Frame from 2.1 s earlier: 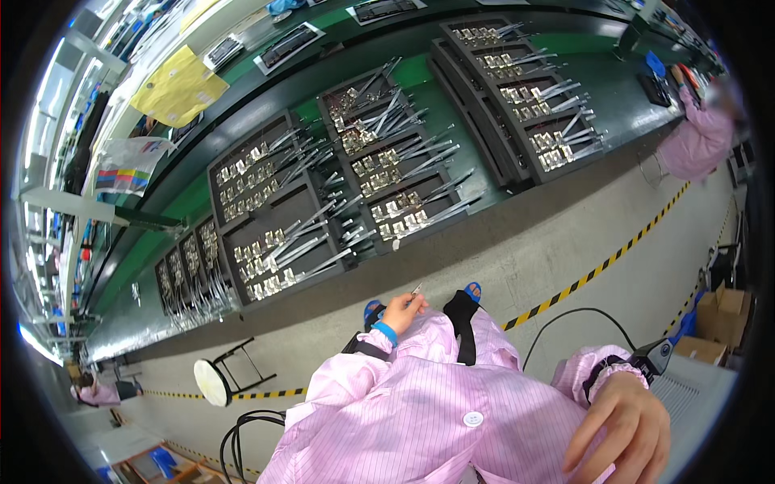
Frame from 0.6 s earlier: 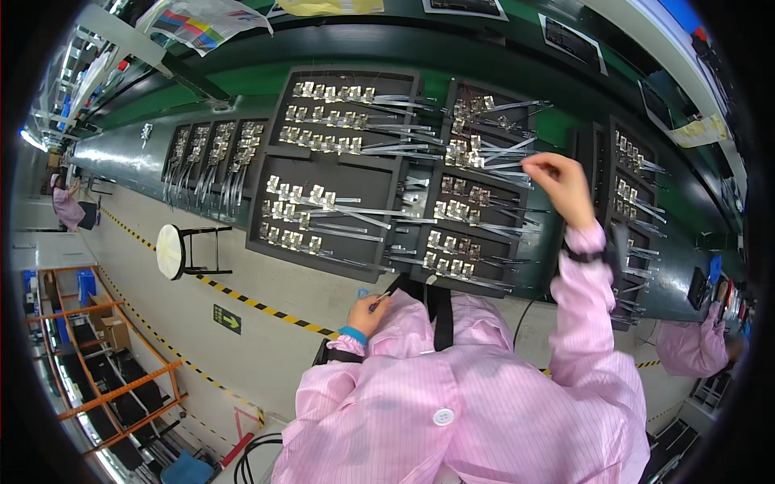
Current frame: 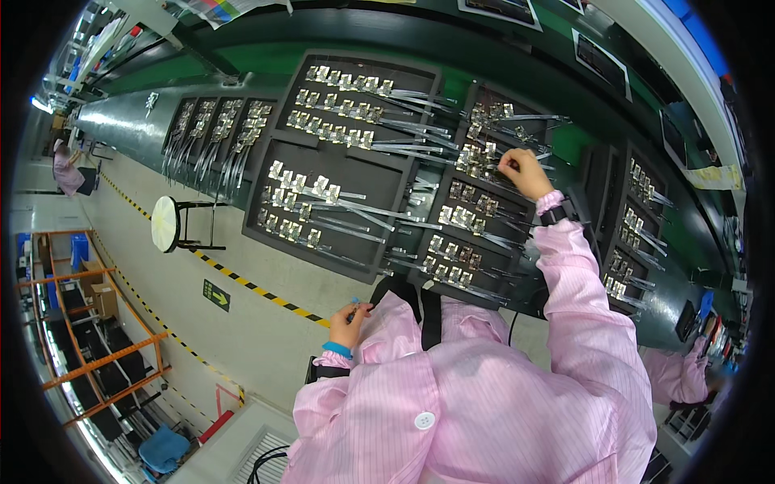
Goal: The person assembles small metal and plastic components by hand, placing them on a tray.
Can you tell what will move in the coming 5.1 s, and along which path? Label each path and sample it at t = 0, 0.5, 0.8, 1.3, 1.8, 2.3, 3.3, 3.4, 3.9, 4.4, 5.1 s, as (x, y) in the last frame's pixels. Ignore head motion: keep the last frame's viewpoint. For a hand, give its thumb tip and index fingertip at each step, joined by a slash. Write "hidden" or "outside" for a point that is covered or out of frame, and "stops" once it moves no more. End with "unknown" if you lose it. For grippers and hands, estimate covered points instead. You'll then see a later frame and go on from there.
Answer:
small screwdriver: (354, 315) (323, 293) (325, 295) (310, 289) (336, 270) (340, 267) (339, 272) (337, 270) (339, 272) (342, 245) (338, 248)
metal component with ribbon cable: hidden (491, 154) (490, 151) (362, 204) (328, 242) stops
metal component with ribbon cable: hidden hidden hidden hidden hidden hidden (451, 154) (388, 194) (324, 213) stops
left hand: (363, 306)/(369, 308) (326, 277)/(338, 282) (329, 282)/(341, 287) (311, 274)/(317, 268) (336, 266)/(333, 247) (338, 262)/(335, 250) (342, 261)/(338, 250) (340, 260)/(336, 249) (339, 262)/(335, 248) (345, 241)/(337, 222) (339, 244)/(334, 225)
right hand: (501, 168)/(504, 166) (506, 159)/(504, 159) (516, 150)/(509, 152) (391, 224)/(393, 219) (354, 255)/(357, 250) (472, 163)/(475, 158) (468, 176)/(471, 170) (410, 210)/(412, 201) (344, 221)/(345, 217) (364, 207)/(365, 195) (499, 127)/(501, 125)

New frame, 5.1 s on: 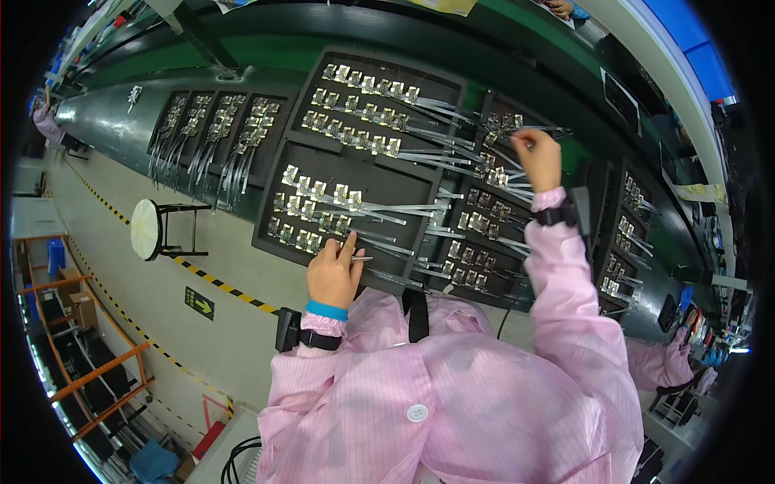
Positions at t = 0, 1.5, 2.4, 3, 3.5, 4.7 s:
small screwdriver: (360, 259) hidden (369, 279) (369, 278) (367, 277) (360, 271)
metal component with ribbon cable: hidden (493, 176) (440, 178) (370, 202) stops
metal component with ribbon cable: hidden hidden hidden hidden (492, 144) (373, 222)
right hand: (515, 141)/(516, 139) (508, 179)/(511, 177) (456, 168)/(453, 168) (425, 168)/(428, 166) (513, 166)/(514, 160) (403, 239)/(406, 234)

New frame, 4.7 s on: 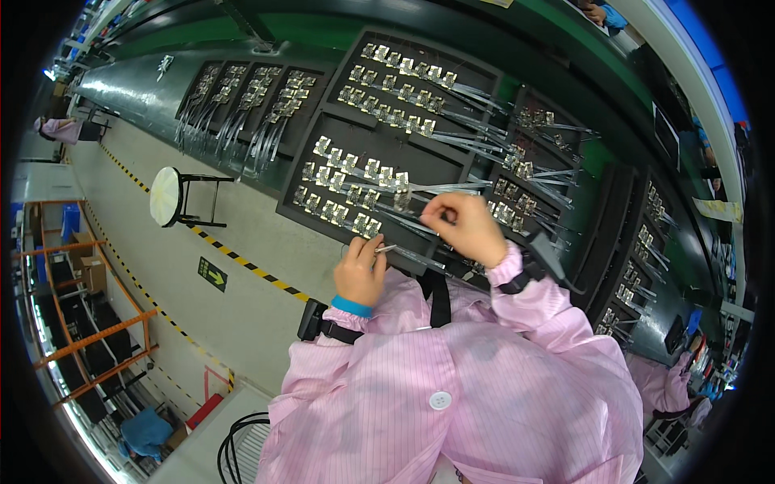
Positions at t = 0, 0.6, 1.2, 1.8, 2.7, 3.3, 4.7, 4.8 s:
small screwdriver: (383, 249) (399, 247) (388, 251) (389, 252) (391, 250) (391, 251) (397, 253) (398, 252)
metal component with ribbon cable: (402, 198) (389, 209) stops
metal component with ribbon cable: hidden hidden (528, 169) (562, 160) (507, 279) stops
metal component with ribbon cable: hidden hidden hidden hidden hidden (520, 170) (422, 180) (423, 180)
left hand: (382, 253)/(382, 236) (393, 247)/(398, 224) (384, 251)/(388, 230) (385, 252)/(392, 232) stops
right hand: (430, 219)/(433, 215) (487, 194)/(488, 191) (543, 178)/(546, 171) (571, 180)/(571, 177) (518, 293)/(521, 290) (536, 180)/(537, 174) (436, 194)/(442, 189) (437, 194)/(445, 189)

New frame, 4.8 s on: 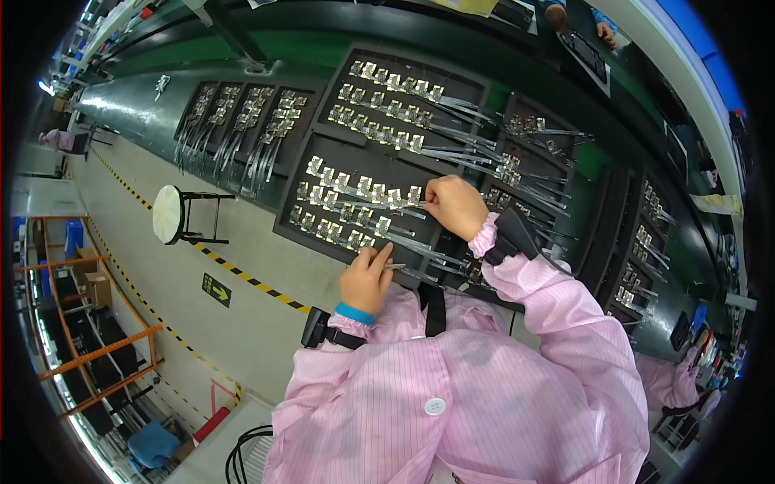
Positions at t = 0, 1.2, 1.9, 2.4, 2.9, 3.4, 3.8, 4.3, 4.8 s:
metal component with ribbon cable: hidden (527, 153) (538, 126) (337, 152) (329, 141) (324, 145) stops
metal component with ribbon cable: hidden hidden (519, 153) (519, 153) (519, 153) (519, 153) (517, 153) (436, 127) hidden
right hand: (429, 207)/(436, 202) (533, 168)/(538, 166) (546, 146)/(551, 145) (362, 156)/(367, 148) (349, 151)/(351, 148) (523, 121)/(523, 117) (521, 169)/(527, 166) (456, 144)/(457, 133) (358, 162)/(351, 154)

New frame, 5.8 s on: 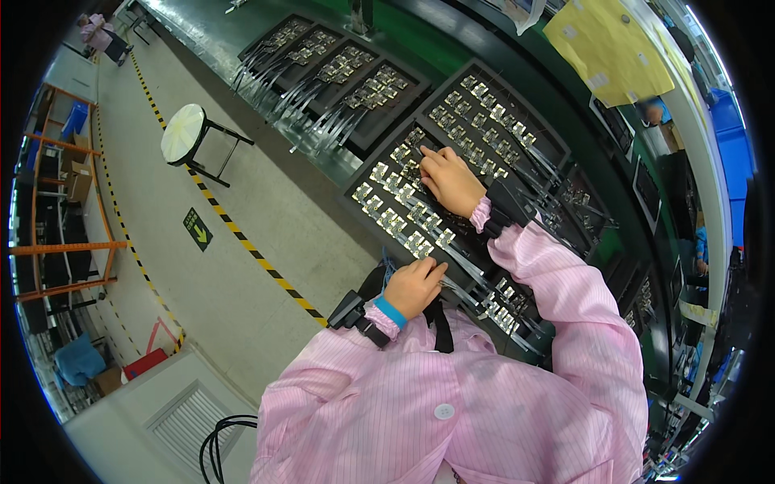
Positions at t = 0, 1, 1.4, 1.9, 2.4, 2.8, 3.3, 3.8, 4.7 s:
small screwdriver: hidden (443, 282) (445, 282) (446, 282) (446, 280) (444, 283) (431, 282) (419, 279) (418, 277)
metal component with ribbon cable: (415, 137) (415, 137) (415, 137) (415, 137) (415, 137) (430, 139) (600, 206) (565, 256) (535, 288)
metal component with ribbon cable: hidden (428, 152) (427, 149) (428, 150) (430, 150) (448, 140) (614, 224) (569, 264) (542, 294)
right hand: (426, 178)/(428, 171) (438, 169)/(441, 166) (434, 166)/(441, 158) (437, 167)/(444, 162) (439, 168)/(447, 163) (462, 159)/(468, 151) (616, 249)/(621, 245) (571, 283)/(574, 280) (546, 309)/(549, 305)

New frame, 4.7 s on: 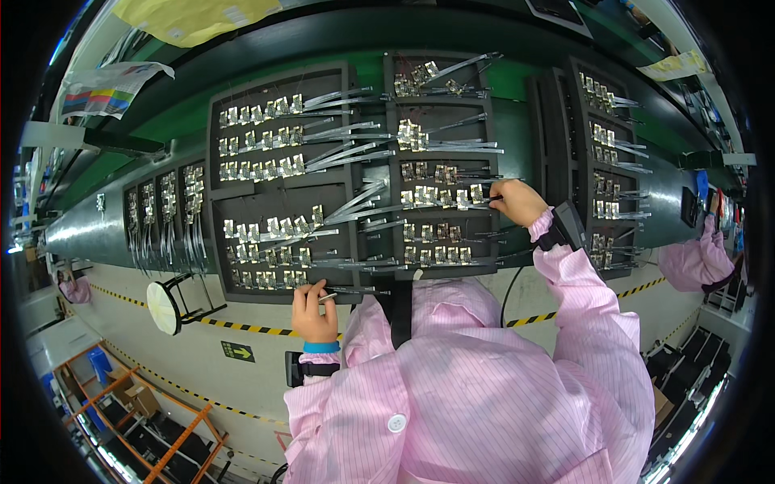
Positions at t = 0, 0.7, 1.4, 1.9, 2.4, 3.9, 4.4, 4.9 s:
metal component with ribbon cable: (477, 194) (465, 175) (475, 169) (466, 177) stops
right hand: (494, 204)/(496, 197) (484, 184)/(485, 178) (492, 179)/(491, 170) (485, 163)/(486, 155) (441, 132)/(442, 125) (456, 123)/(459, 120) (460, 123)/(459, 114) (475, 82)/(469, 77)

